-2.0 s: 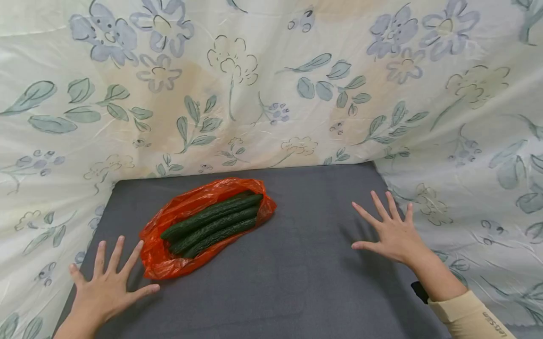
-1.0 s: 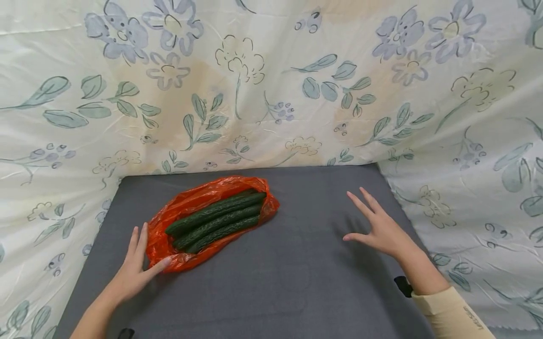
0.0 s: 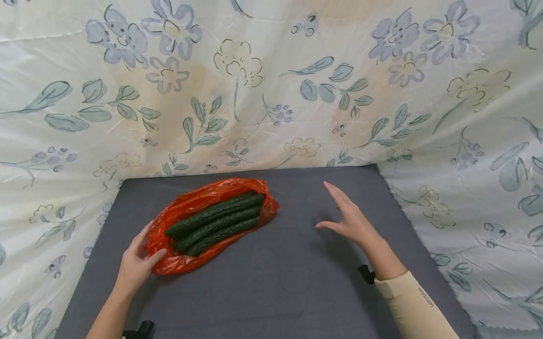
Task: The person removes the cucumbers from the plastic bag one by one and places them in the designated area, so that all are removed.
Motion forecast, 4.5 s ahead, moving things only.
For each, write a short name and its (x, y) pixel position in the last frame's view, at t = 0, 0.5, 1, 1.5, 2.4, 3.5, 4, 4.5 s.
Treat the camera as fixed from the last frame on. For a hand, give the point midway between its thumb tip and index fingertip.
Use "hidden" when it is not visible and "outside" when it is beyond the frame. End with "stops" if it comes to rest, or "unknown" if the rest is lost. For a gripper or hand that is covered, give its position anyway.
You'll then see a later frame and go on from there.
dark green cucumber: (215, 213) (215, 213) (215, 213) (215, 213) (215, 213) (212, 214) (206, 213) (219, 193)
right hand: (323, 207) (310, 205) (295, 202) (276, 200) (236, 200) (213, 215) (206, 213) (220, 194)

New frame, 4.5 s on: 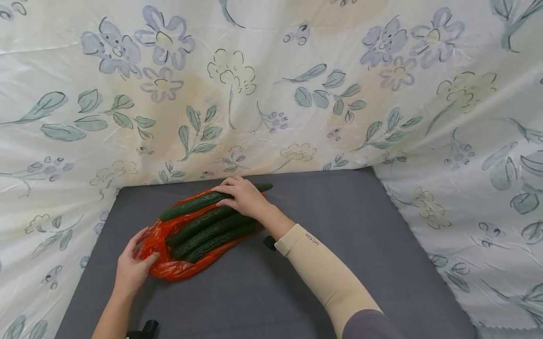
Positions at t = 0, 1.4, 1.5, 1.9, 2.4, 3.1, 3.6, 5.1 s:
dark green cucumber: (214, 198) (312, 184) stops
right hand: (216, 199) (317, 186) (318, 187) (319, 190) (308, 185) (292, 180) (275, 183) (224, 227)

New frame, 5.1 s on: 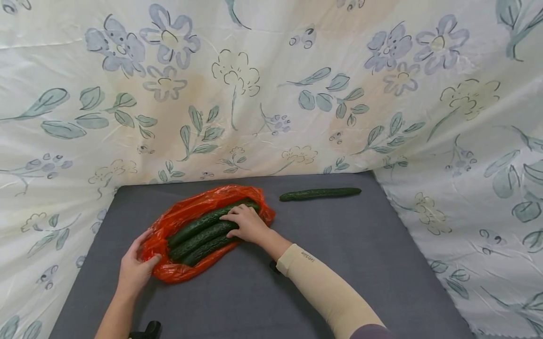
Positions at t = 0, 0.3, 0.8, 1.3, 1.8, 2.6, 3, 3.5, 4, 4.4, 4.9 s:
dark green cucumber: (213, 232) (213, 231) (201, 219) (244, 190) (295, 187) (319, 196) (319, 200) stops
right hand: (224, 229) (221, 228) (211, 216) (252, 191) (300, 190) (324, 198) (324, 201) (323, 195) (307, 187) (286, 184) (243, 193)

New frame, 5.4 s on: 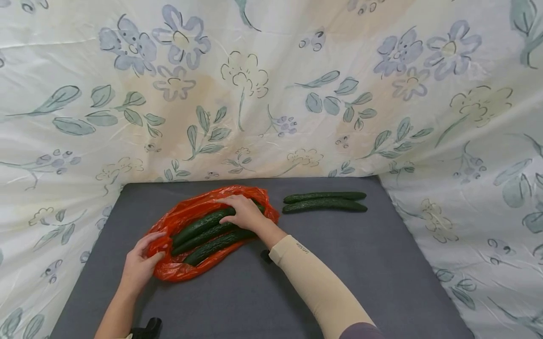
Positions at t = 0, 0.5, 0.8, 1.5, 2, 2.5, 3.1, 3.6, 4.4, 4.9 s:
dark green cucumber: (215, 218) (215, 219) (212, 218) (226, 204) (275, 194) (317, 200) (332, 211) stops
right hand: (219, 212) (217, 218) (214, 217) (236, 203) (281, 196) (316, 202) (336, 213) (333, 212) (264, 198) (227, 221)

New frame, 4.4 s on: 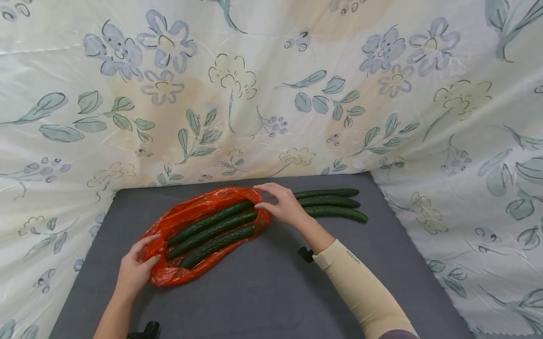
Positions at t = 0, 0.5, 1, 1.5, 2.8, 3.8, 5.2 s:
dark green cucumber: (217, 243) (217, 243) (216, 243) (215, 242) (265, 198) (327, 220) (321, 224)
right hand: (256, 198) (221, 222) (224, 240) (222, 237) (281, 199) (335, 221) (243, 203)

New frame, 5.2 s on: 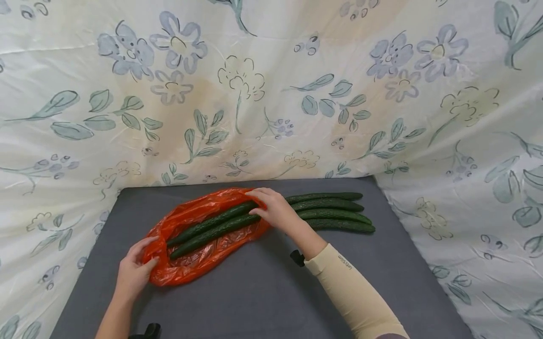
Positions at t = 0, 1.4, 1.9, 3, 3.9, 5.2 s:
dark green cucumber: (216, 232) (215, 231) (203, 223) (307, 215) (332, 238) (331, 242)
right hand: (249, 204) (228, 225) (218, 215) (319, 216) (345, 240) (294, 212)

